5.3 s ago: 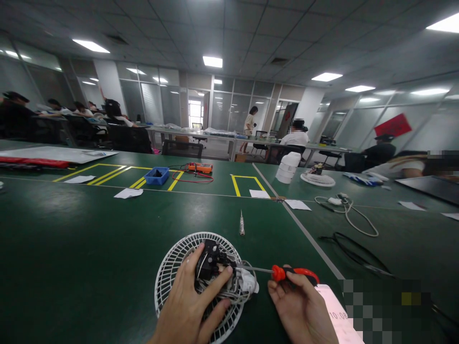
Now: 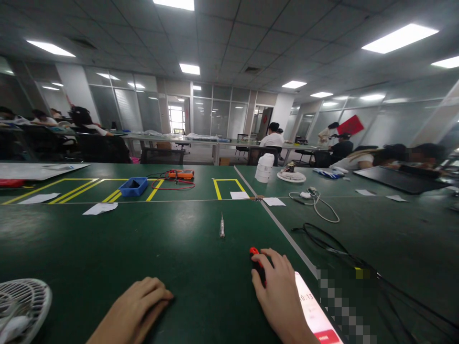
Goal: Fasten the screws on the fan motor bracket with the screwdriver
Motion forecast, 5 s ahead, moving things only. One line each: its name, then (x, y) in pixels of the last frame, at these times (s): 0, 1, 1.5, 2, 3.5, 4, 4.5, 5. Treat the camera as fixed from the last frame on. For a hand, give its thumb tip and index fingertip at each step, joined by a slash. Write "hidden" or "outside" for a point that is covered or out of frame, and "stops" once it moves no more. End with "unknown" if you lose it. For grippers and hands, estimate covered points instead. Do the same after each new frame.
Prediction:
white fan grille with motor: (14, 313) (14, 313) hidden hidden (189, 274) stops
red and black screwdriver: (261, 271) (267, 281) (267, 281) (267, 281) (267, 281) (267, 281) (267, 281) (259, 269)
right hand: (258, 268)/(251, 261) (214, 307)/(206, 280) (208, 310)/(203, 286) (225, 287)/(218, 291) unknown

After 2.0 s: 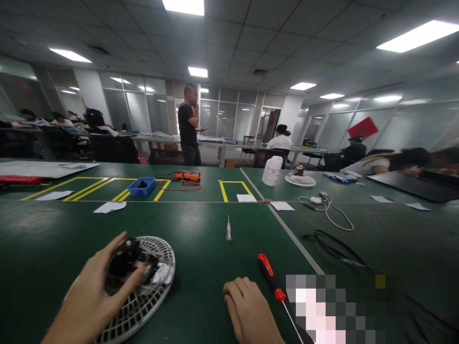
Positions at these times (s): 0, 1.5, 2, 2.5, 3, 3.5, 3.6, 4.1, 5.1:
red and black screwdriver: (277, 290) (277, 290) (277, 290) (277, 290) (267, 277) (262, 288) (261, 289) (261, 293) (265, 282)

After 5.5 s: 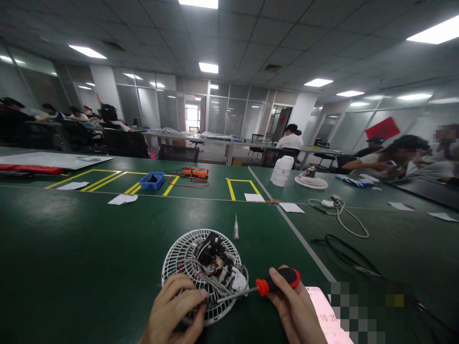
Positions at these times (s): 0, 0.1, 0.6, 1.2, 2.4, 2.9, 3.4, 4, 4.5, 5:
red and black screwdriver: (268, 286) (267, 286) (267, 285) (267, 285) (275, 277) (278, 273) stops
left hand: (197, 299)/(207, 296) (197, 298)/(207, 295) (197, 297)/(206, 290) (198, 296)/(205, 290) (198, 297)/(202, 278) (197, 278)/(188, 241) (198, 281)/(192, 244) (194, 285)/(195, 250) (194, 286)/(178, 260) (195, 287)/(191, 253)
right hand: (272, 267)/(279, 272) (272, 267)/(279, 273) (272, 267)/(279, 271) (271, 267)/(278, 272) (280, 265)/(288, 271) (288, 266)/(296, 270) (288, 266)/(296, 270) (292, 265)/(297, 258) (293, 261)/(292, 264) (290, 264)/(294, 268)

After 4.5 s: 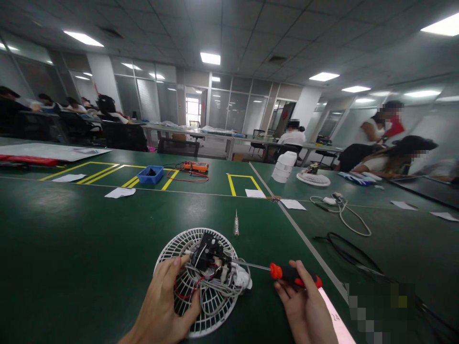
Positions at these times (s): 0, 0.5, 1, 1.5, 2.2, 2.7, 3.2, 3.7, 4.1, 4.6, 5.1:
left hand: (192, 283)/(176, 257) (194, 284)/(190, 250) (201, 304)/(226, 302) (206, 286)/(198, 247) (199, 284)/(194, 251) (199, 285)/(190, 253) (199, 285)/(192, 255) (199, 286)/(192, 253) (200, 287)/(195, 255) (206, 301)/(213, 267) (211, 305)/(214, 265)
right hand: (296, 259)/(294, 262) (293, 263)/(296, 266) (291, 267)/(293, 267) (287, 266)/(290, 266) (285, 266)/(287, 268) (296, 262)/(287, 261) (287, 265)/(284, 262) (284, 269)/(284, 261) (286, 267)/(286, 264) (279, 261)/(282, 272) (282, 265)/(284, 273)

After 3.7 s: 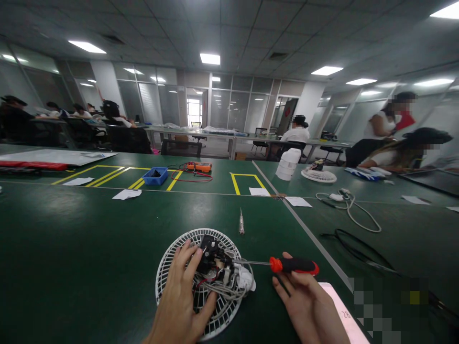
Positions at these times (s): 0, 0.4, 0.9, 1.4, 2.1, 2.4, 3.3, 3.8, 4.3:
left hand: (206, 283)/(199, 251) (207, 285)/(202, 252) (214, 298)/(220, 264) (219, 302)/(221, 263) (221, 283)/(225, 260) (221, 263)/(220, 266) (214, 261)/(220, 244) (213, 260)/(216, 241) (214, 263)/(211, 240)
right hand: (291, 266)/(291, 258) (294, 263)/(293, 261) (286, 258)/(289, 269) (289, 262)/(292, 270) (289, 260)/(296, 273) (287, 262)/(298, 278) (285, 261)/(290, 271) (286, 256)/(294, 266) (284, 258)/(289, 270)

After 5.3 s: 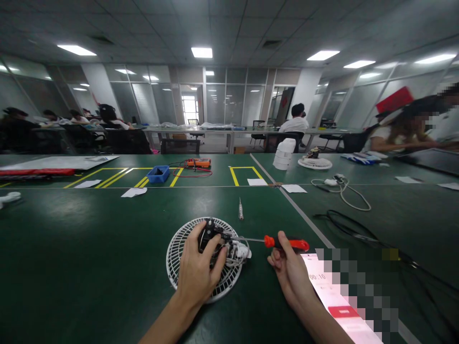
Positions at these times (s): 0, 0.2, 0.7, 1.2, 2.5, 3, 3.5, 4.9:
white fan grille with motor: (206, 259) (206, 258) (206, 258) (206, 259) (206, 258) (205, 258) (199, 259) (196, 260)
red and black screwdriver: (273, 243) (273, 241) (272, 239) (272, 240) (275, 243) (275, 244) (267, 244) (261, 250)
left hand: (220, 248)/(219, 236) (219, 248)/(220, 236) (220, 247)/(220, 237) (219, 246)/(221, 237) (217, 246)/(219, 242) (217, 244)/(219, 242) (215, 244)/(205, 226) (212, 245)/(187, 221)
right hand: (278, 230)/(281, 250) (276, 230)/(277, 239) (278, 232)/(280, 245) (277, 236)/(279, 238) (282, 234)/(279, 231) (284, 230)/(279, 234) (279, 235)/(277, 234) (271, 243)/(268, 243)

